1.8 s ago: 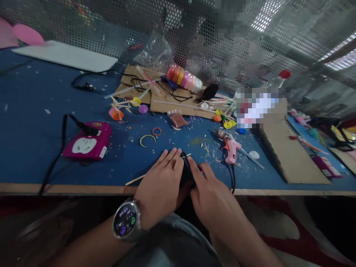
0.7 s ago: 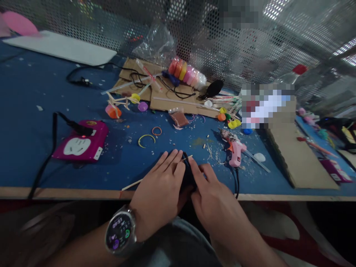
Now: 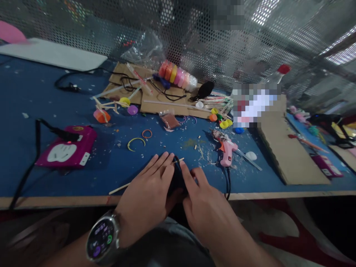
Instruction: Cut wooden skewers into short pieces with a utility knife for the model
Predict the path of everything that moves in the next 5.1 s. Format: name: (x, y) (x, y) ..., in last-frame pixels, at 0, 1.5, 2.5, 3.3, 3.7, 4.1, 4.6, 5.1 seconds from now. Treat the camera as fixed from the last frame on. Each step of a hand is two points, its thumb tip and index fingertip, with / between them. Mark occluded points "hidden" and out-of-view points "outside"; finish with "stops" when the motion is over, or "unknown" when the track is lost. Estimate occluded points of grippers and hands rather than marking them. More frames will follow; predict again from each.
right hand: (190, 194)/(179, 164) (189, 192)/(180, 163) (189, 192)/(181, 163) (188, 189)/(180, 161) (193, 199)/(183, 167) (186, 187)/(179, 159) (192, 196)/(183, 166) (189, 194)/(182, 164)

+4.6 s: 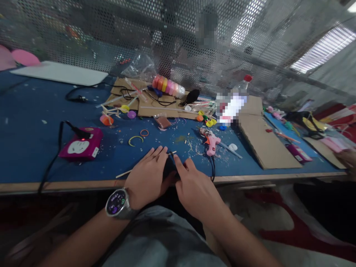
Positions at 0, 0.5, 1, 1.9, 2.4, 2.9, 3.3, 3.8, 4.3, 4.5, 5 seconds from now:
long wooden skewer: (125, 174) (125, 174) (124, 177) (163, 153) (169, 145) (171, 144) (169, 131) (163, 124) stops
red and black utility knife: (173, 161) (173, 160) (170, 156) (183, 122) (188, 125) (189, 125) (187, 128) (180, 135) stops
left hand: (172, 171)/(169, 153) (173, 172)/(169, 152) (168, 174)/(169, 152) (160, 152)/(161, 155) (165, 143)/(162, 148) (176, 145)/(175, 152) (172, 131)/(171, 142) (164, 124)/(163, 135) (162, 127)/(163, 136) stops
right hand: (182, 178)/(175, 157) (180, 178)/(174, 156) (177, 172)/(171, 152) (186, 130)/(177, 124) (184, 131)/(181, 128) (180, 134)/(183, 134) (189, 124)/(180, 133) (180, 142)/(174, 130) (181, 140)/(176, 129) stops

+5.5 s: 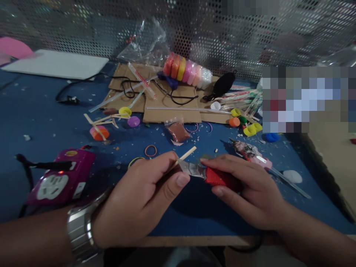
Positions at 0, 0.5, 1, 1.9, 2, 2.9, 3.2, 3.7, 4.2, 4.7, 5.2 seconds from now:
long wooden skewer: (184, 156) (184, 160) (183, 160) (188, 166) (188, 166) (189, 168) (189, 167) (186, 164) (185, 162) (182, 160) (181, 159)
red and black utility knife: (213, 177) (213, 179) (213, 180) (209, 190) (208, 190) (209, 191) (209, 190) (209, 188) (209, 186) (208, 184) (209, 183)
left hand: (189, 170)/(175, 189) (191, 175)/(170, 191) (190, 175)/(167, 190) (196, 186)/(170, 188) (198, 186)/(170, 188) (195, 182)/(172, 198) (197, 180)/(174, 197) (194, 177)/(174, 195) (194, 177)/(175, 192) (194, 169)/(177, 187) (194, 168)/(171, 188)
right hand: (210, 189)/(201, 165) (208, 195)/(200, 170) (208, 196)/(199, 170) (203, 207)/(199, 182) (204, 209)/(199, 182) (202, 208)/(198, 183) (202, 206)/(200, 182) (202, 204)/(200, 181) (202, 204)/(200, 177) (202, 201)/(201, 176) (202, 199)/(200, 174)

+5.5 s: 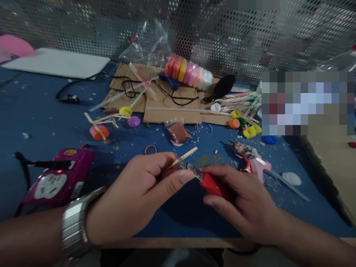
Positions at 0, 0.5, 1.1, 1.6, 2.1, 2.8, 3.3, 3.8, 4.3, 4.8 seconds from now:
long wooden skewer: (181, 158) (171, 150) (194, 170) (197, 195) (194, 169) (183, 160) stops
red and black utility knife: (208, 183) (207, 181) (237, 160) (219, 175) (226, 163) (215, 162) (211, 174) stops
left hand: (194, 167)/(173, 187) (187, 165)/(158, 179) (203, 180)/(192, 200) (208, 202)/(196, 219) (187, 174)/(186, 187) (177, 171)/(176, 176) (174, 167)/(175, 180) (173, 169)/(172, 184) (172, 168)/(174, 182) (173, 169)/(173, 180)
right hand: (202, 200)/(200, 175) (202, 196)/(199, 173) (218, 177)/(211, 162) (200, 193)/(204, 192) (210, 170)/(205, 160) (218, 168)/(202, 149) (214, 179)/(192, 161) stops

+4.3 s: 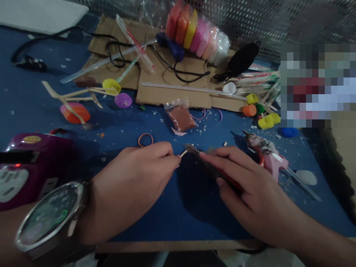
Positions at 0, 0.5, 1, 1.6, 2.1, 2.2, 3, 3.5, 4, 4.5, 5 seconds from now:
red and black utility knife: (218, 171) (217, 172) (216, 172) (216, 172) (216, 172) (216, 172) (215, 182) (215, 179) (219, 184) (213, 174) (215, 176)
left hand: (171, 164)/(173, 178) (172, 164)/(171, 176) (171, 162)/(174, 172) (173, 162)/(175, 172) (172, 162)/(175, 170) (173, 162)/(175, 171) (174, 164)/(177, 174) (166, 164)/(171, 174) (167, 165)/(173, 174) (162, 167)/(169, 177) (160, 166)/(168, 178)
right hand: (222, 178)/(198, 155) (220, 179)/(197, 157) (220, 180)/(197, 157) (220, 178)/(197, 156) (219, 179)/(197, 157) (220, 179)/(197, 157) (228, 194)/(198, 168) (219, 184)/(191, 159) (218, 182)/(191, 160) (226, 192)/(195, 160) (228, 187)/(204, 159)

